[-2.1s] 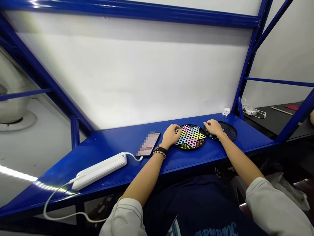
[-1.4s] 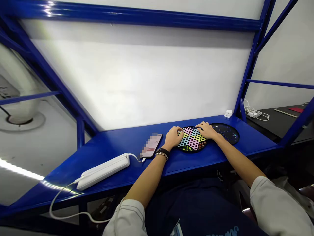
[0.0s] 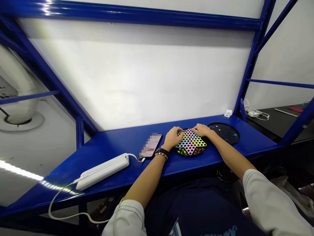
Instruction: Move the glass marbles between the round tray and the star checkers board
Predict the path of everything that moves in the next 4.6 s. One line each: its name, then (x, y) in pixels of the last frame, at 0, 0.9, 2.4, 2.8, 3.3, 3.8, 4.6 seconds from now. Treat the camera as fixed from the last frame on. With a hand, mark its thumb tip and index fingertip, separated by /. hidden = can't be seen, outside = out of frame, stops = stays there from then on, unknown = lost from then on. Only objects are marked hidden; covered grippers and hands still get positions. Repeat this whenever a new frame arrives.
right hand: (191, 129)/(196, 135) (203, 122)/(205, 127) (190, 128)/(198, 135) (195, 121)/(199, 130) (206, 131)/(203, 131) (209, 126)/(208, 126) (192, 136)/(195, 133)

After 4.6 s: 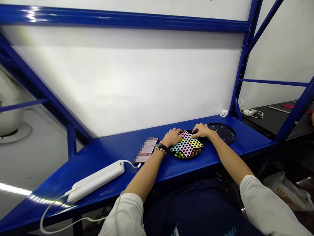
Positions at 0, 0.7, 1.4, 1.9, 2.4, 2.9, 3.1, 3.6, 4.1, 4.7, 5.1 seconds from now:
left hand: (181, 134)/(182, 132) (182, 134)/(182, 135) (182, 132)/(178, 138) (176, 121)/(176, 130) (199, 123)/(198, 123) (187, 129)/(188, 131) (175, 131)/(176, 133) (173, 133)/(173, 136) (172, 136)/(172, 141) (175, 138)/(174, 140) (175, 139)/(175, 144)
right hand: (189, 138)/(192, 135) (188, 136)/(191, 135) (188, 134)/(192, 134) (192, 117)/(192, 127) (191, 118)/(190, 125) (203, 117)/(205, 124) (206, 124)/(209, 126) (190, 136)/(193, 131) (193, 133)/(192, 134) stops

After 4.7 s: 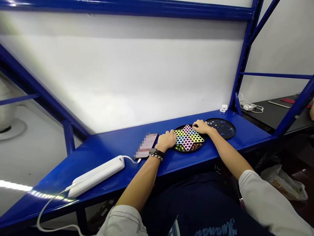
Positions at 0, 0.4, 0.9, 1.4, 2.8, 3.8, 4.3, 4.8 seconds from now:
handful of blue glass marbles: hidden hidden hidden hidden (183, 124) (182, 128) (181, 130) (196, 128)
left hand: (174, 134)/(173, 135) (174, 135)/(174, 139) (174, 132)/(172, 140) (176, 132)/(173, 141) (186, 122)/(188, 120) (179, 135)/(174, 143) (178, 118)/(176, 129) (193, 118)/(191, 122)
right hand: (193, 127)/(193, 129) (193, 127)/(192, 129) (193, 127)/(193, 128) (193, 127)/(193, 129) (184, 117)/(186, 121) (185, 117)/(189, 123) (177, 122)/(181, 127) unknown

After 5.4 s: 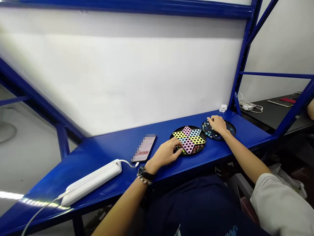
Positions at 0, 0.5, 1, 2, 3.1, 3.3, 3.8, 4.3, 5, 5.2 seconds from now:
star checkers board: (188, 140) (188, 140) (185, 134) (183, 137) (183, 138) (183, 138) (184, 138) (185, 138) (187, 137) (187, 137)
left hand: (182, 147)/(182, 148) (178, 153)/(177, 149) (169, 138)/(170, 136) unknown
right hand: (208, 118)/(212, 124) (208, 122)/(211, 122) (186, 140)/(189, 134) (184, 144)/(187, 139) (185, 143)/(187, 138) (185, 143)/(188, 138) (185, 143)/(188, 138) (185, 141)/(188, 138) (185, 125)/(189, 132) (191, 121)/(196, 129)

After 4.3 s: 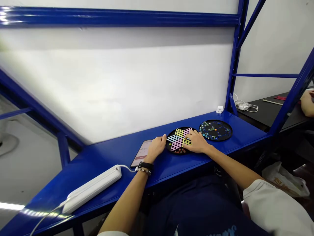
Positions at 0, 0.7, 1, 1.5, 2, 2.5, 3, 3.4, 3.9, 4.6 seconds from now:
handful of yellow-green glass marbles: hidden hidden hidden hidden (185, 140) (198, 135) (209, 132) hidden hidden hidden
left hand: (165, 134)/(166, 145) (184, 134)/(184, 134) (168, 145)/(170, 144) (167, 141)/(166, 141) (173, 136)/(171, 138) (183, 144)/(181, 140) (183, 153)/(180, 152) (172, 150)/(172, 151) (167, 146)/(166, 145) unknown
right hand: (183, 143)/(185, 140) (181, 128)/(185, 135) (187, 124)/(193, 131) (187, 126)/(191, 132) (179, 131)/(181, 138) (190, 121)/(197, 129) (207, 126)/(211, 128) (186, 138)/(189, 136) (182, 149)/(187, 145) (178, 160)/(183, 155)

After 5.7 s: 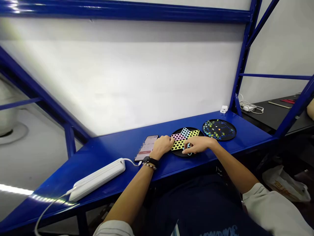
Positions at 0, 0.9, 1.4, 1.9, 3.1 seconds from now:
left hand: (172, 138)/(170, 145) (172, 137)/(171, 146) (174, 131)/(173, 142) (188, 131)/(189, 131) (178, 141)/(176, 147)
right hand: (182, 154)/(186, 153) (182, 153)/(188, 151) (177, 142)/(186, 145) unknown

